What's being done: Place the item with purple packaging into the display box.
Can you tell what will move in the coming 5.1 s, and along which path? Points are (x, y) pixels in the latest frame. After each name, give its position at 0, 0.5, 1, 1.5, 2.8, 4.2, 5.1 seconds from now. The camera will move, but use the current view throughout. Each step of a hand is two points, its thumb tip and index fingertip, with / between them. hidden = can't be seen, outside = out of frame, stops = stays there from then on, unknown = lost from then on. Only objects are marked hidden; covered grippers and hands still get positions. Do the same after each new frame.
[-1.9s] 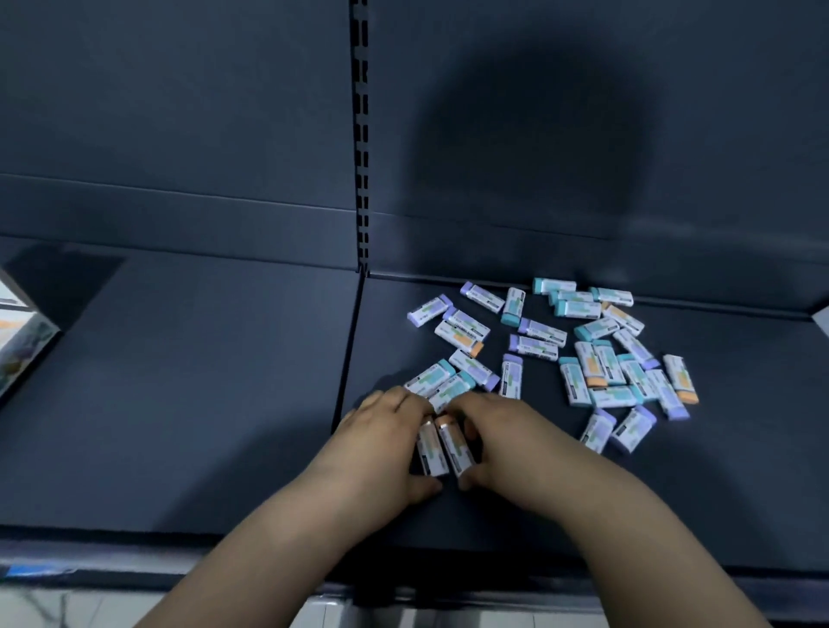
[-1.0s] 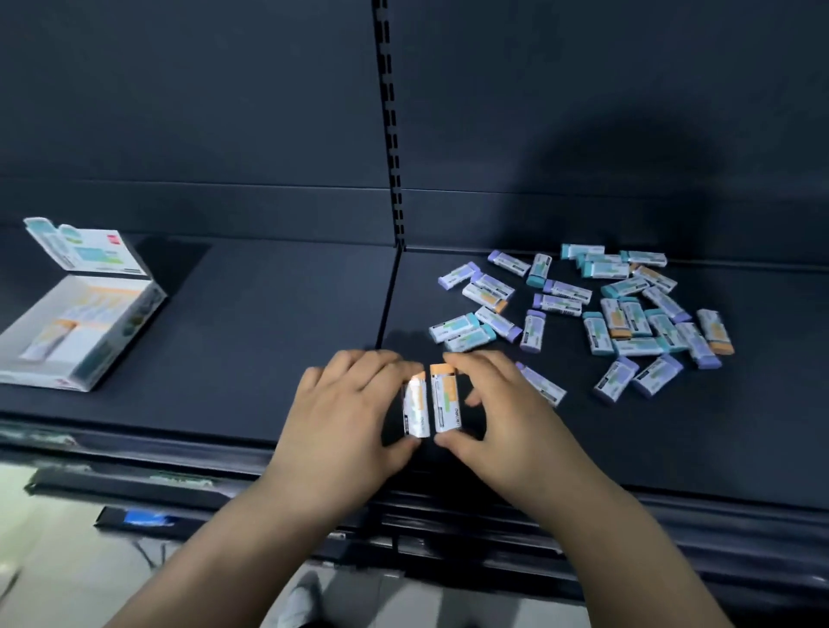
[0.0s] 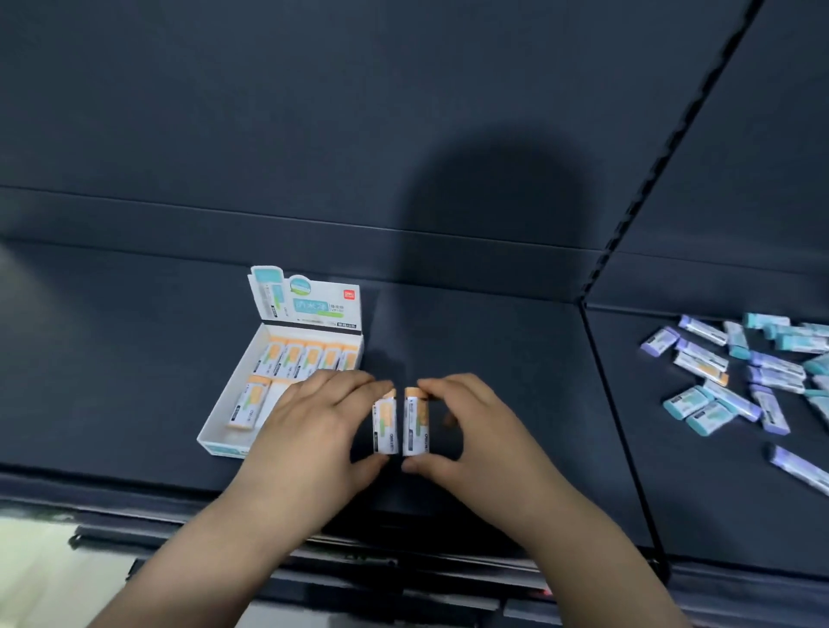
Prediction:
orange-capped eraser: (385, 422) (264, 392) (238, 393) (262, 407) hidden hidden hidden
orange-capped eraser: (416, 421) (335, 394) (284, 402) (299, 408) (292, 410) stops
orange-capped eraser: (701, 369) (701, 369) (701, 369) (701, 369) (701, 369) (701, 369) (774, 360)
left hand: (379, 473)/(383, 393) (253, 447)/(261, 370) (241, 422)/(269, 353) (267, 420)/(290, 368) (284, 401)/(302, 353) (735, 421)/(723, 364) (768, 356)/(756, 348)
right hand: (396, 465)/(407, 375) (316, 436)/(325, 353) (253, 429)/(283, 356) (279, 434)/(294, 363) (292, 428)/(312, 379) outside outside

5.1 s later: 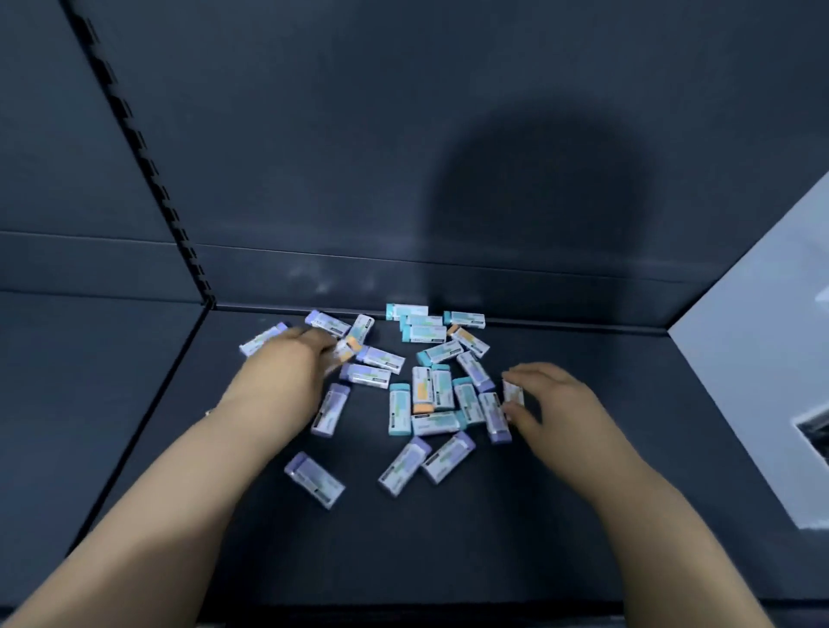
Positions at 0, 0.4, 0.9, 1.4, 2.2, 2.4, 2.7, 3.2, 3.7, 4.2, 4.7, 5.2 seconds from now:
orange-capped eraser: (341, 354) (387, 393) (418, 422) (407, 456) (355, 429) (253, 430) outside outside outside outside outside outside
orange-capped eraser: (513, 392) (520, 400) (471, 426) (442, 450) (383, 422) (255, 430) outside outside outside outside outside outside
left hand: (324, 350)/(329, 341) (374, 386)/(377, 341) (405, 413)/(420, 379) (410, 430)/(417, 388) (364, 466)/(368, 399) (266, 472)/(268, 399) (1, 488)/(25, 389) outside outside outside outside outside
right hand: (507, 400)/(501, 364) (515, 416)/(500, 376) (474, 394)/(453, 403) (424, 445)/(419, 389) (381, 456)/(364, 380) (265, 471)/(257, 385) (6, 486)/(8, 384) outside outside outside outside outside

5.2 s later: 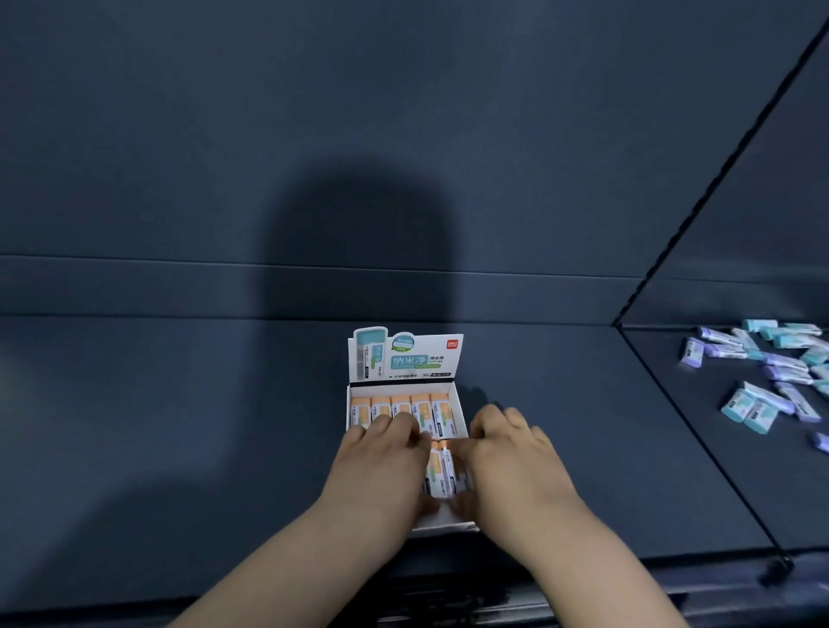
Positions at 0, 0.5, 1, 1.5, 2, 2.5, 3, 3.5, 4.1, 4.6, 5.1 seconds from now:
left hand: (447, 481)/(436, 419) (446, 482)/(441, 412) (474, 440)/(466, 373) (788, 514)/(748, 446) outside/(798, 429) (819, 444)/(792, 392) outside/(822, 369) outside/(824, 362) outside outside outside/(819, 384)
right hand: (446, 480)/(440, 433) (453, 470)/(445, 435) (482, 456)/(485, 390) (798, 548)/(773, 464) outside outside outside/(816, 363) outside outside outside outside

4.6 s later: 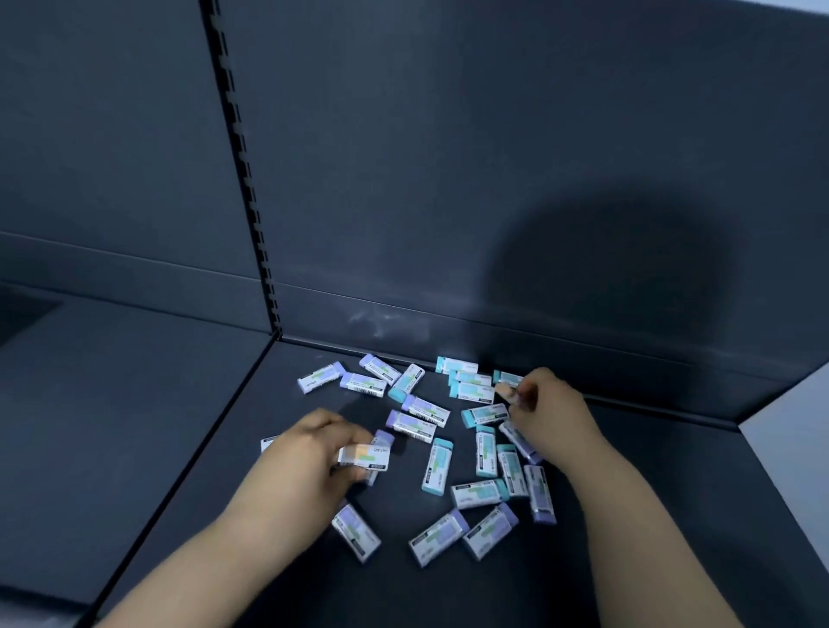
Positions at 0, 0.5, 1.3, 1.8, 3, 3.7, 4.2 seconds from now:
orange-capped eraser: (364, 456) (394, 482) (62, 505) outside outside outside hidden
orange-capped eraser: (510, 394) (435, 466) (113, 505) outside outside outside hidden
left hand: (366, 467)/(381, 446) (397, 472)/(411, 441) (33, 530)/(48, 498) outside outside outside outside
right hand: (512, 401)/(517, 396) (439, 467)/(438, 442) (116, 515)/(105, 483) outside outside outside outside

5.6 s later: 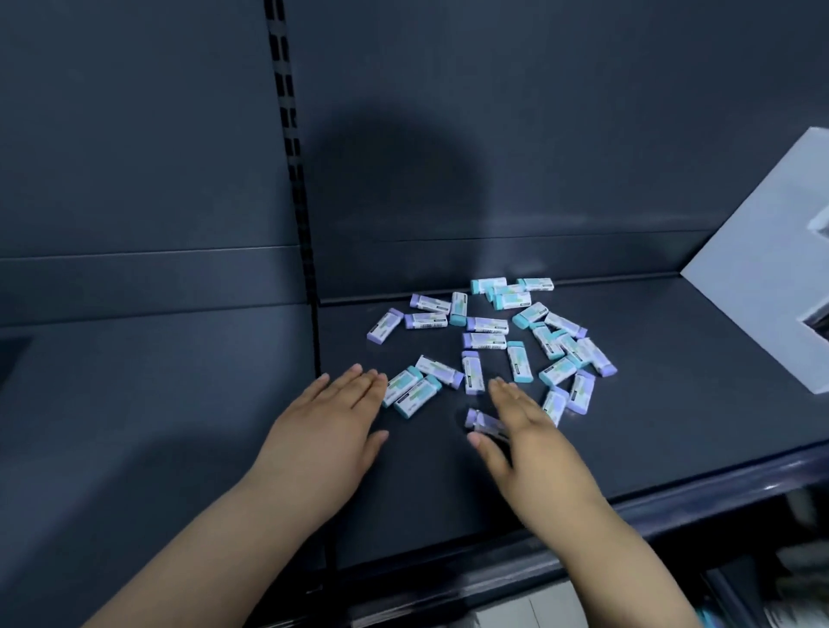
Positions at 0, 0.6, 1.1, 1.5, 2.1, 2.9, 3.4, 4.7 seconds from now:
purple-capped eraser: (487, 423) (496, 409) (498, 410) (514, 409) (493, 433) (486, 439) (225, 507) outside
purple-capped eraser: (554, 405) (554, 409) (550, 413) (549, 413) (543, 412) (517, 429) (246, 500) outside
left hand: (395, 415)/(394, 350) (500, 389)/(500, 379) (532, 410)/(497, 370) (541, 424)/(519, 362) (531, 433)/(501, 370) (516, 454)/(493, 387) (242, 540)/(247, 446) outside
right hand: (469, 425)/(487, 365) (551, 407)/(533, 378) (552, 407)/(526, 391) (554, 408)/(527, 392) (548, 381)/(518, 394) (527, 455)/(493, 397) (253, 532)/(222, 445) outside

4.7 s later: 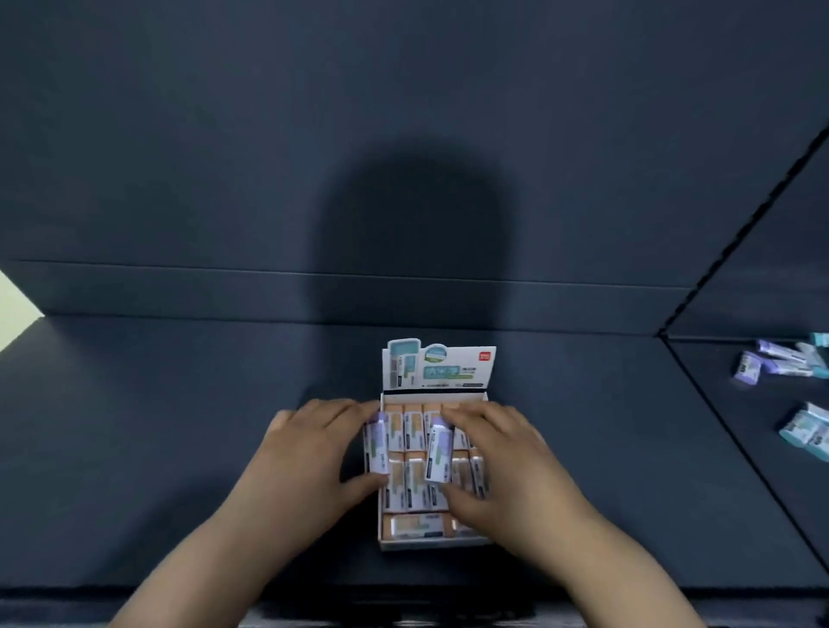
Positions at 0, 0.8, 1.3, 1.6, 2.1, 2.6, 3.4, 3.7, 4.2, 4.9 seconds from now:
purple-capped eraser: (377, 443) (394, 424) (396, 420) (396, 421) (397, 420) (397, 420) hidden hidden hidden hidden
purple-capped eraser: (439, 451) (413, 421) (414, 419) (416, 418) (416, 418) (416, 418) hidden hidden hidden hidden
left hand: (396, 476)/(391, 394) (409, 436)/(400, 396) (407, 435)/(397, 396) (423, 435)/(404, 385) (514, 458)/(533, 396) (824, 582)/outside outside outside outside outside
right hand: (434, 481)/(432, 397) (413, 443)/(406, 402) (413, 440)/(408, 399) (427, 440)/(421, 397) (524, 483)/(534, 426) outside outside outside outside outside

